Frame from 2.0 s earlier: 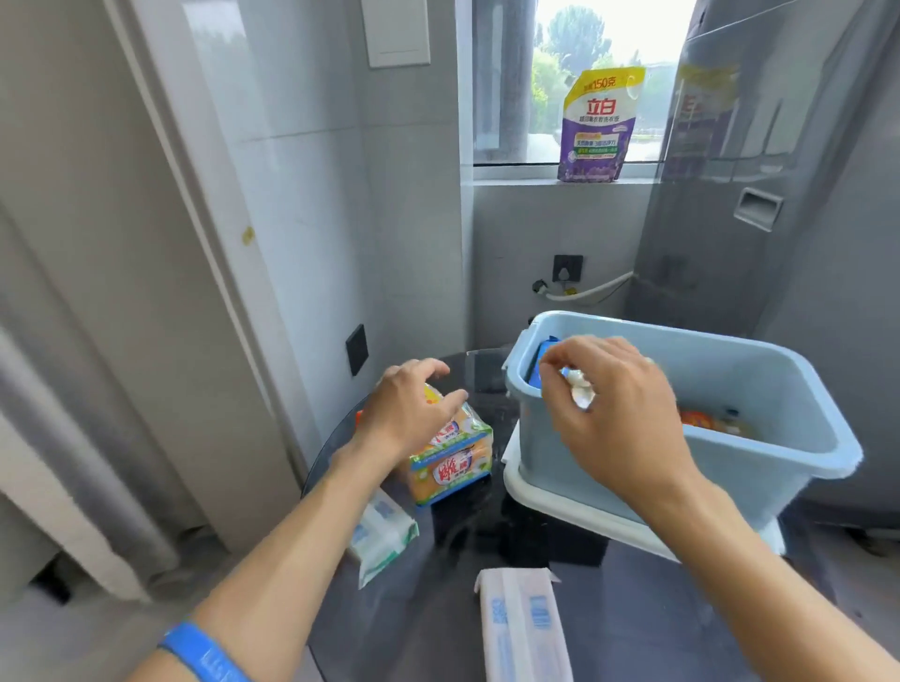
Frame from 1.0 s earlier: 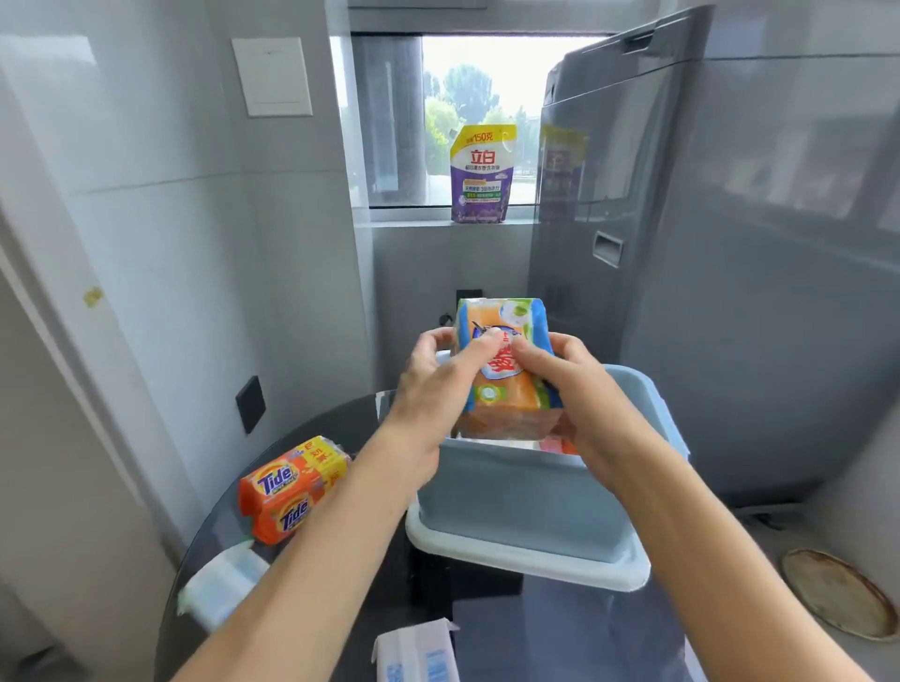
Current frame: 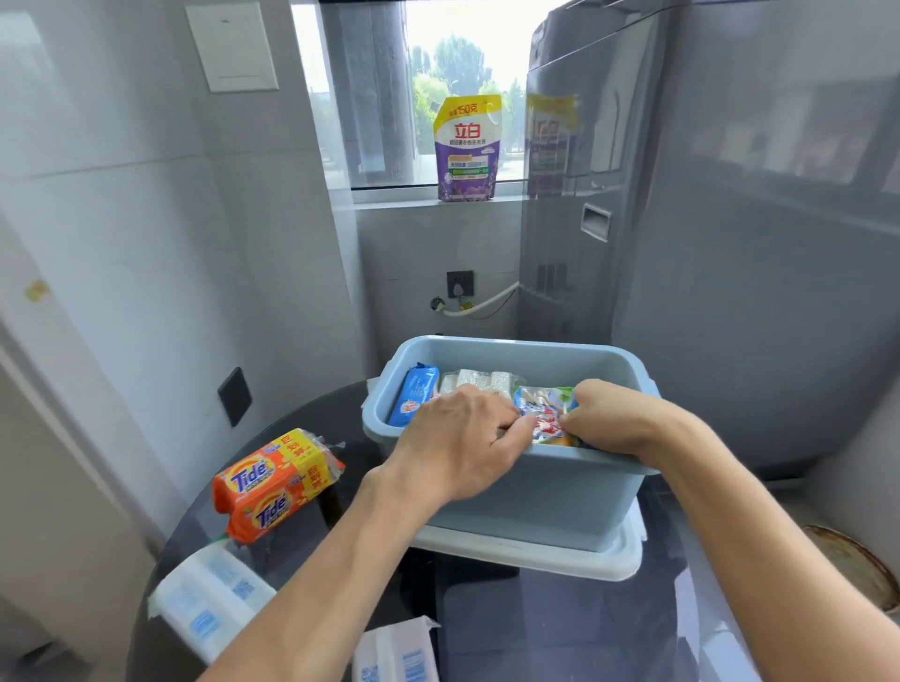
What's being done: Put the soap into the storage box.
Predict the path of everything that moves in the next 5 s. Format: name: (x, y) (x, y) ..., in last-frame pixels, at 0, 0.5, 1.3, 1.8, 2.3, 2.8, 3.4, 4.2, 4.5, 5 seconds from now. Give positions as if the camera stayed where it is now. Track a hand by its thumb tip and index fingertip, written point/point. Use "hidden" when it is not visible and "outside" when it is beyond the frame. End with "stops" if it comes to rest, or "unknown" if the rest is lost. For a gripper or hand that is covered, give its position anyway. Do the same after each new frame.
amber soap pack with blue-green label: (544, 416) (544, 419) (545, 422) (547, 425) (528, 426) (528, 426) (528, 426) (506, 412) (500, 403) (496, 415)
beige soap in clear plastic bag: (477, 387) (477, 387) (477, 387) (477, 387) (471, 406) (467, 385) (444, 395) stops
left hand: (529, 415)/(487, 450) (525, 417)/(494, 455) (510, 438)/(485, 449) (480, 414)/(468, 434) (443, 402)/(437, 444) (435, 407)/(428, 437) (435, 401)/(452, 391) (426, 404)/(442, 381) stops
right hand: (572, 419)/(583, 429) (563, 424)/(583, 429) (575, 415)/(537, 396) (586, 397)/(556, 380) (481, 378)/(504, 394) (463, 351)/(480, 348) (454, 392)/(456, 375) (500, 390)/(537, 396) (489, 395)/(516, 363) (470, 418)/(525, 393)

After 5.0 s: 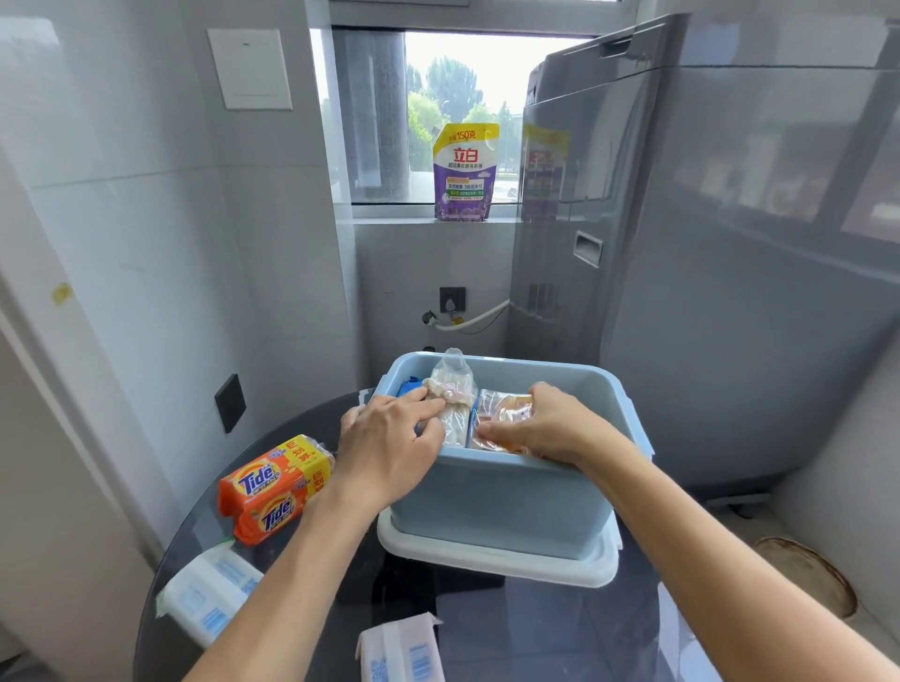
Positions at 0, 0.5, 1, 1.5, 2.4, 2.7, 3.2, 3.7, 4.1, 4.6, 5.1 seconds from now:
amber soap pack with blue-green label: (506, 422) (524, 427) (516, 423) (515, 423) (496, 423) (501, 422) (506, 420) (511, 418) (508, 419) (507, 424) (493, 422)
orange Tide soap pack: (276, 488) (276, 488) (276, 488) (276, 488) (282, 477) (296, 336) (534, 382) (586, 388) (568, 437) (574, 434) (550, 447)
beige soap in clear plastic bag: (450, 401) (453, 403) (456, 403) (457, 390) (445, 396) (445, 396) (445, 396) (445, 396) (445, 396) (445, 396) (461, 380)
left hand: (432, 414)/(448, 395) (432, 412)/(440, 394) (441, 410)/(459, 394) (476, 410)/(477, 407) (308, 476)/(261, 466) (326, 321)/(335, 337) (538, 355)/(546, 399) (558, 467)/(529, 424) (552, 469)/(527, 422) (481, 477)/(439, 441) (454, 422)/(401, 375)
right hand: (473, 427)/(521, 405) (497, 400)/(537, 411) (478, 423)/(525, 409) (488, 412)/(518, 395) (477, 432)/(515, 380) (479, 439)/(517, 365) (532, 347)/(514, 375) (560, 354)/(598, 323) (548, 396)/(564, 416) (590, 392)/(629, 450) (486, 449)/(528, 506)

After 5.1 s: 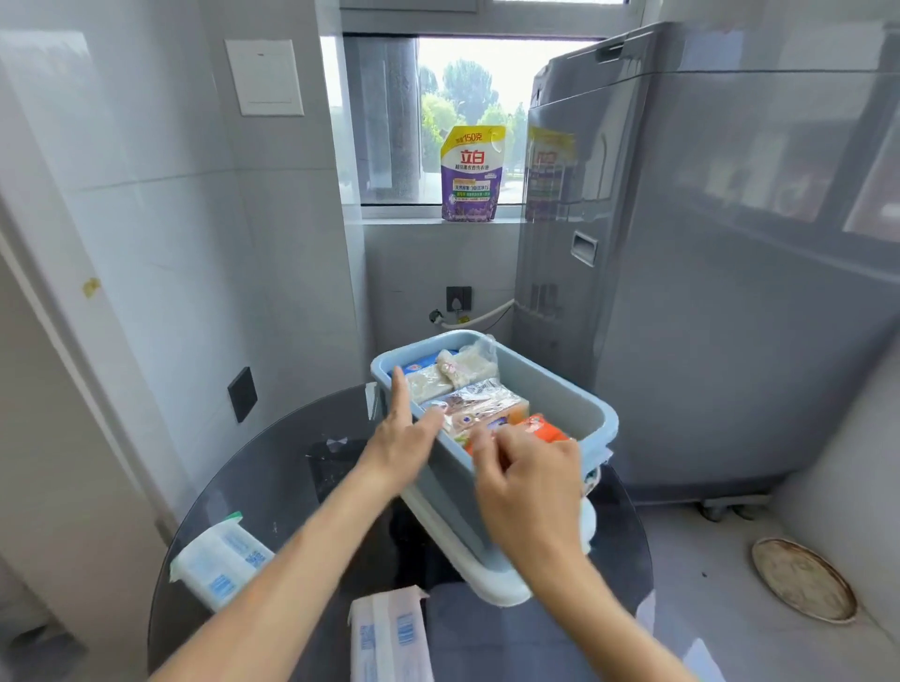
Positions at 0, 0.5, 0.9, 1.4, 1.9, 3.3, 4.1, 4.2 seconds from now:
light blue storage box: (492, 436) (477, 432) (448, 419) (437, 422) (448, 429) (441, 425) stops
white box lid: (485, 534) (483, 527) (438, 517) (434, 514) stops
amber soap pack with blue-green label: (478, 409) (467, 405) (437, 387) (426, 386) (428, 392) hidden (414, 375) (414, 375)
orange Tide soap pack: (532, 433) (490, 442) (410, 417) (403, 419) (371, 410) (350, 401) stops
beige soap in clear plastic bag: (453, 371) (453, 364) (467, 355) (462, 358) (487, 383) hidden (464, 385) (464, 385)
white soap pack with pink trim: (390, 638) (390, 638) (390, 638) (390, 638) (390, 638) (401, 386) (376, 429) (378, 427)
left hand: (443, 409)/(396, 366) (457, 447)/(437, 421) (370, 398)/(380, 393) (438, 429)/(374, 419) (361, 423)/(337, 388) (401, 467)/(370, 364) (408, 466)/(389, 423) (407, 464)/(391, 415)
right hand: (468, 432)/(503, 483) (536, 401)/(560, 451) (422, 417)/(437, 461) (471, 456)/(478, 420) (383, 461)/(414, 442) (405, 397)/(410, 361) (390, 434)/(376, 441) (397, 429)/(385, 435)

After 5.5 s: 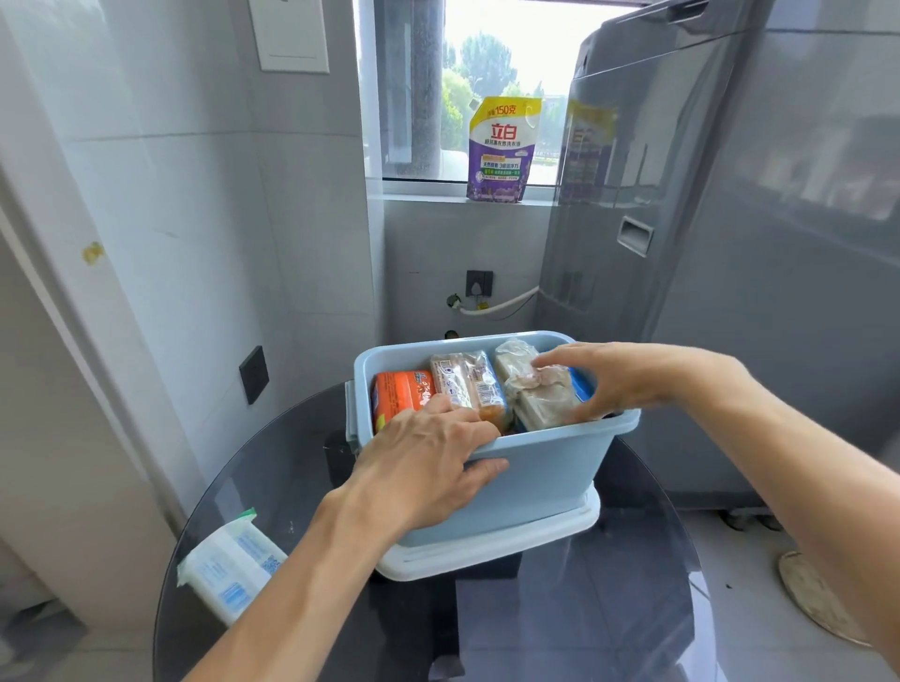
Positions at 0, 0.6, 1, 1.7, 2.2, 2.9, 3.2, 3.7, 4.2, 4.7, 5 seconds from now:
light blue storage box: (492, 433) (487, 436) (478, 451) stops
white box lid: (488, 532) (485, 533) (473, 550) (464, 546) (472, 550) stops
white soap pack with green trim: (233, 570) (233, 570) (233, 570) (233, 570) (262, 596) (530, 380) (522, 407) (531, 420) (536, 418) (529, 420) (549, 419)
left hand: (506, 455)/(478, 456) (514, 451)/(477, 455) (494, 468)/(454, 469) (442, 444)/(438, 444) (300, 554)/(251, 516) (540, 365)/(496, 350) (513, 426)/(478, 408) (524, 426)/(492, 428) (513, 404)/(505, 421) (505, 427)/(505, 382) (532, 416)/(538, 383)
right hand: (564, 425)/(531, 373) (552, 395)/(573, 411) (498, 445)/(538, 453) (509, 489)/(553, 464) (498, 474)/(518, 449) (544, 427)/(546, 378) (553, 420)/(541, 380) (555, 393)/(553, 412) (579, 385)/(580, 416) (573, 412)/(574, 402) (579, 407)/(583, 406)

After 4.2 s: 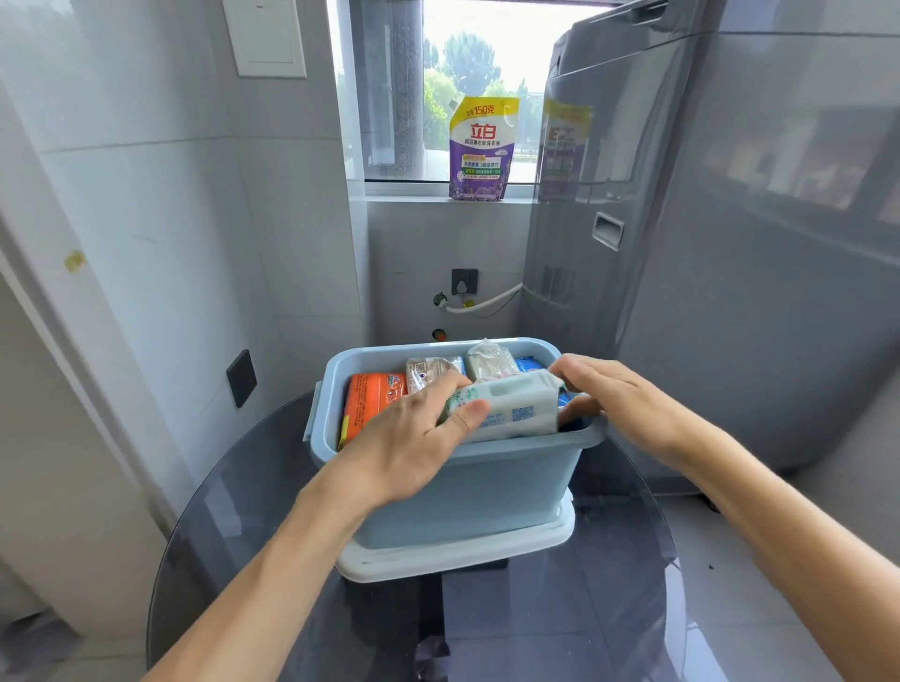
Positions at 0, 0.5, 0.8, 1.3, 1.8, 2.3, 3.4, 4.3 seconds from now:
light blue storage box: (457, 447) (457, 447) (457, 447) (457, 447) (455, 450) (484, 509) (501, 513) (501, 513)
white box lid: (456, 540) (456, 540) (456, 540) (456, 540) (454, 543) (465, 666) hidden hidden
amber soap pack with blue-green label: (435, 375) (435, 375) (435, 375) (435, 375) (440, 403) (460, 472) (459, 493) (459, 493)
orange Tide soap pack: (373, 404) (373, 404) (373, 404) (373, 404) (376, 419) (445, 546) (484, 572) (484, 572)
beige soap in clear plastic bag: (491, 366) (491, 366) (491, 366) (491, 366) (490, 386) (483, 418) hidden (482, 407)
white soap pack with pink trim: hidden hidden hidden hidden (412, 458) (548, 542) (573, 520) (573, 520)
white soap pack with green trim: (505, 406) (501, 409) (520, 408) (525, 405) (535, 385) (530, 349) (579, 339) (530, 343)
left hand: (484, 395)/(479, 411) (478, 416)/(479, 375) (504, 405)/(511, 375) (483, 406)/(496, 373) (366, 378)/(364, 360) (412, 540)/(355, 540) (547, 410)/(548, 422) (507, 404)/(505, 417)
right hand: (549, 375)/(551, 405) (547, 402)/(547, 392) (552, 397)/(555, 396) (567, 391)/(575, 365) (523, 415)/(542, 365) (534, 370)/(548, 342) (556, 339)/(599, 339) (517, 338)/(563, 319)

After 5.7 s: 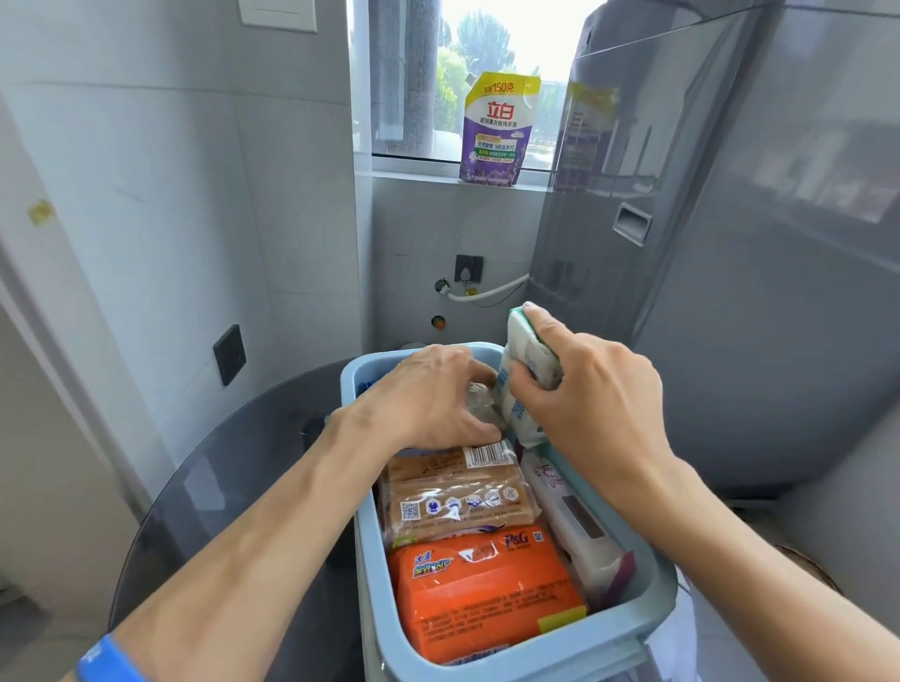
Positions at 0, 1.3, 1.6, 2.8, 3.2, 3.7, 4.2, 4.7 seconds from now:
light blue storage box: (499, 518) (499, 518) (499, 518) (499, 518) (499, 518) (478, 516) (456, 478) (455, 459)
white box lid: (499, 640) (499, 640) (499, 640) (499, 640) (499, 640) outside (442, 611) (437, 573)
amber soap pack with blue-green label: (458, 494) (458, 494) (458, 494) (458, 494) (458, 494) (458, 494) (449, 445) (468, 427)
orange Tide soap pack: (485, 591) (485, 591) (485, 591) (485, 591) (485, 591) (485, 591) (521, 495) (545, 457)
beige soap in clear plastic bag: (478, 408) (469, 410) (470, 407) (466, 412) (462, 423) (462, 423) (413, 397) (396, 406)
white soap pack with pink trim: (578, 527) (578, 527) (578, 527) (578, 527) (578, 527) (578, 527) (532, 434) (528, 403)
white soap pack with green trim: (530, 374) (520, 408) (521, 412) (516, 420) (510, 416) (505, 392) (432, 356) (411, 353)
left hand: (507, 426)/(504, 402) (493, 437)/(473, 406) (496, 432)/(471, 407) (497, 424)/(466, 416) (465, 389)/(457, 385) (447, 387)/(455, 351) (379, 373)/(344, 381) (324, 429)/(335, 415)
right hand: (517, 354)/(525, 300) (475, 368)/(496, 371) (464, 343)/(463, 342) (439, 312)/(470, 360) (463, 331)/(458, 344) (509, 579)/(526, 592) (580, 451)/(565, 478) (562, 484)/(554, 473)

